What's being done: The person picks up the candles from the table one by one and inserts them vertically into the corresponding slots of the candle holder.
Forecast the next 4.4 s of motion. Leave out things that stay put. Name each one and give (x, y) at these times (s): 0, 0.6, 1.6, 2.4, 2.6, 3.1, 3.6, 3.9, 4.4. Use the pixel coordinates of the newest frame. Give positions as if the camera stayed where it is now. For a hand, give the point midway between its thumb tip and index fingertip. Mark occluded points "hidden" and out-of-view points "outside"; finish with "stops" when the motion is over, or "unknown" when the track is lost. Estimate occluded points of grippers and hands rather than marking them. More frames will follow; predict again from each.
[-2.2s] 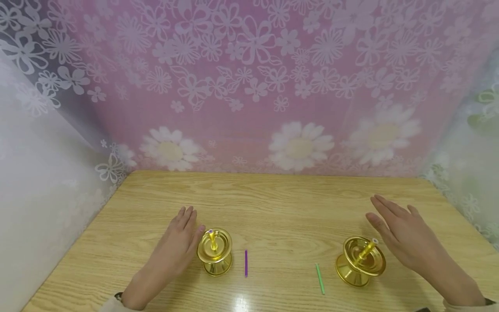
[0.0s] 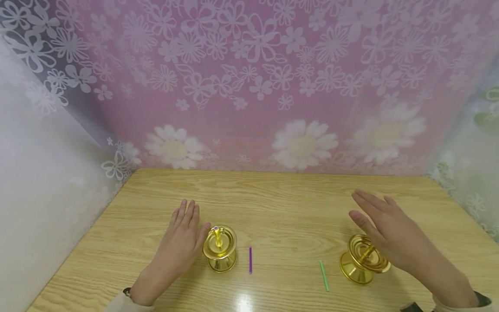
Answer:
right hand: (356, 203) (349, 206) (342, 209) (304, 220) (298, 222) (286, 235) (278, 243) (276, 250) (277, 251)

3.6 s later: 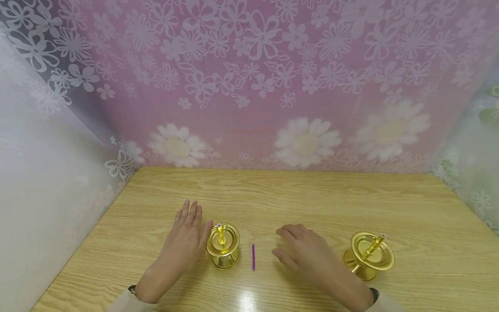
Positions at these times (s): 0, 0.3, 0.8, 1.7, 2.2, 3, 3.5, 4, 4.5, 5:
right hand: (280, 241) (278, 248) (279, 249) (267, 250) (263, 251) (263, 253) (264, 254) (265, 254) (267, 255) (269, 255)

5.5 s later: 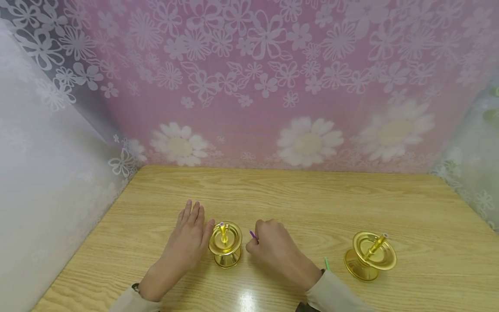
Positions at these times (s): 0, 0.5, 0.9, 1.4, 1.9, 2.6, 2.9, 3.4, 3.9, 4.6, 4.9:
purple candle: (255, 237) (255, 231) (254, 226) (246, 222) (229, 217) (221, 212) (220, 213) (219, 216) (216, 214) (220, 217) (220, 218)
right hand: (266, 242) (264, 235) (261, 228) (252, 225) (234, 219) (227, 212) (225, 212) (224, 216) (220, 214) (224, 215) (224, 217)

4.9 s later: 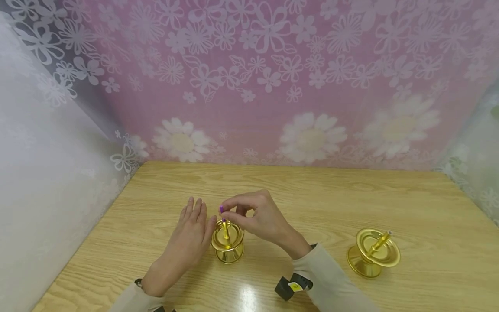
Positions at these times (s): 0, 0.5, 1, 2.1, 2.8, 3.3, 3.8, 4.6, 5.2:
right hand: (228, 213) (228, 214) (227, 218) (240, 214) (309, 187) (338, 189) (358, 195) (385, 202) (381, 209)

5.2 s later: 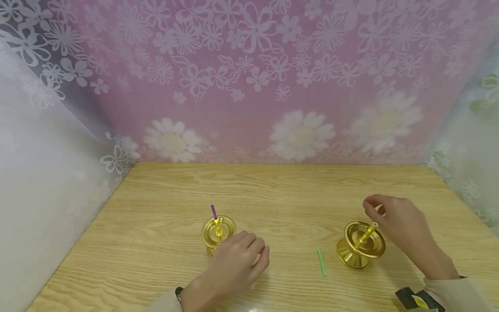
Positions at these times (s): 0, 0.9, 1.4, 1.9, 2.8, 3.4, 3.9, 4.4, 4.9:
left hand: (268, 251) (295, 255) (299, 245) (314, 248) (318, 261) (323, 266) (321, 265) (326, 262) (321, 248)

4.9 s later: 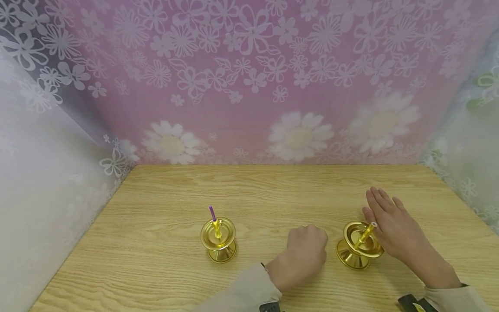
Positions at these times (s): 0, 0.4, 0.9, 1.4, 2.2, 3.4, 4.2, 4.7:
green candle: hidden hidden (326, 215) (327, 213) (331, 212) (337, 212) (351, 203) (367, 203)
left hand: (320, 249) (322, 233) (325, 222) (326, 220) (335, 214) (341, 214) (354, 207) (371, 206)
right hand: (371, 200) (371, 201) (374, 205) (371, 202) (373, 204) (367, 201) (369, 201) (373, 210)

